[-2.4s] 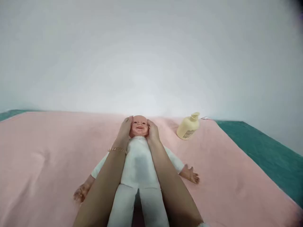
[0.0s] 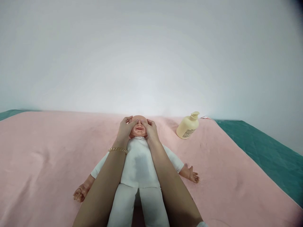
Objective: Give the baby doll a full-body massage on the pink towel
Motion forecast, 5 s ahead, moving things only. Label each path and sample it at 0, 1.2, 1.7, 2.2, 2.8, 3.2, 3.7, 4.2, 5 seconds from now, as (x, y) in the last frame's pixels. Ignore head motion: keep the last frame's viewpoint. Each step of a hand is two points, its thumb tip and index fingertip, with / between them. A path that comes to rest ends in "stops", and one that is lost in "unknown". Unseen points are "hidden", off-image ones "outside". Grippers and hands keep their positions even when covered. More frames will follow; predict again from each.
left hand: (138, 119)/(133, 117) (133, 119)/(133, 116) (132, 120)/(132, 116) (136, 128)/(133, 120) (139, 130)/(131, 120) (138, 131)/(131, 120) (137, 129)/(131, 119) (133, 127)/(130, 119) (138, 130)/(131, 119)

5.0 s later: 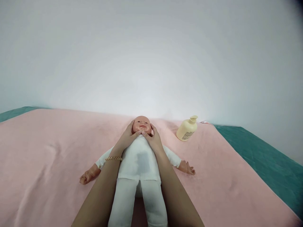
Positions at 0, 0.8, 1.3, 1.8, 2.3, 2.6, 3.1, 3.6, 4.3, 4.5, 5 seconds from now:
left hand: (142, 130)/(135, 120) (139, 128)/(135, 120) (135, 125)/(133, 120) (143, 130)/(136, 119) (141, 130)/(135, 120) (138, 127)/(135, 120) (136, 124)/(135, 120) (142, 130)/(135, 120) (141, 129)/(135, 120) (139, 128)/(135, 120) (136, 125)/(136, 120)
right hand: (142, 131)/(150, 123) (145, 129)/(149, 123) (149, 129)/(150, 123) (144, 130)/(151, 124) (144, 129)/(150, 123) (147, 129)/(150, 123) (150, 128)/(150, 123) (143, 130)/(150, 123) (145, 130)/(150, 123) (146, 129)/(150, 123) (149, 128)/(150, 123)

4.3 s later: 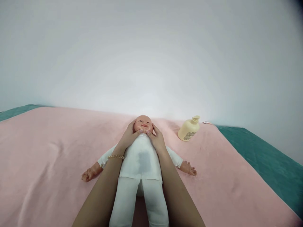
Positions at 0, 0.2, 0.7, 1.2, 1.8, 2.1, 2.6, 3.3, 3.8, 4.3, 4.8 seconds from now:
left hand: (142, 129)/(137, 119) (140, 127)/(137, 119) (137, 124)/(137, 119) (143, 128)/(137, 119) (144, 129)/(137, 120) (141, 128)/(137, 119) (140, 125)/(138, 119) (144, 130)/(137, 119) (143, 129)/(137, 120) stops

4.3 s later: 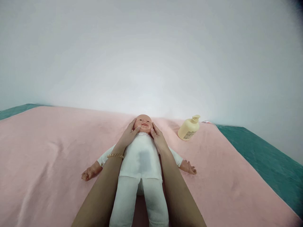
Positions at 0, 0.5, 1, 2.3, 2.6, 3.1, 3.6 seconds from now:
left hand: (140, 125)/(136, 118) (142, 126)/(136, 118) (143, 129)/(137, 119) (138, 122)/(137, 119) (139, 122)/(138, 118) (136, 121)/(132, 116) (142, 123)/(144, 117)
right hand: (150, 127)/(152, 122) (149, 127)/(152, 122) (145, 129)/(152, 122) (152, 126)/(151, 122) (152, 125)/(151, 122) (149, 128)/(153, 125) (171, 131)/(167, 125)

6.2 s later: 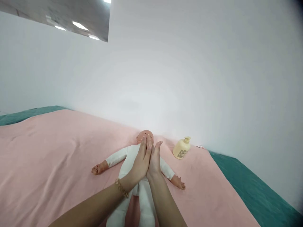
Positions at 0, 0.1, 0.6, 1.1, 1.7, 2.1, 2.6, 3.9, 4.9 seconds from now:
left hand: (150, 150)/(146, 136) (150, 152)/(146, 139) (149, 165)/(154, 152) (139, 163)/(144, 162) (144, 175)/(150, 174) (142, 161)/(145, 153) (132, 154)/(135, 147) (141, 162)/(146, 154) (134, 153)/(137, 147)

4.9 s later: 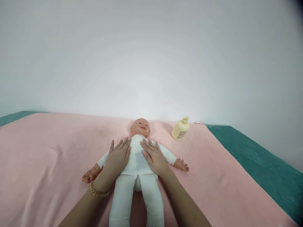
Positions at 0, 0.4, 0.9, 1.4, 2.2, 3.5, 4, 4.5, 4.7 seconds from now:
left hand: (129, 148)/(132, 140) (141, 162)/(143, 169) (139, 156)/(145, 151) (132, 150)/(132, 140) (131, 149)/(133, 141) (130, 147)/(128, 134) (95, 176)/(93, 171) (95, 159)/(94, 155) (96, 151)/(92, 140)
right hand: (143, 152)/(140, 142) (148, 151)/(146, 142) (150, 149)/(147, 141) (141, 167)/(133, 167) (142, 156)/(140, 144) (150, 151)/(150, 140) (182, 172)/(185, 166) (183, 150)/(184, 145) (183, 144)/(181, 142)

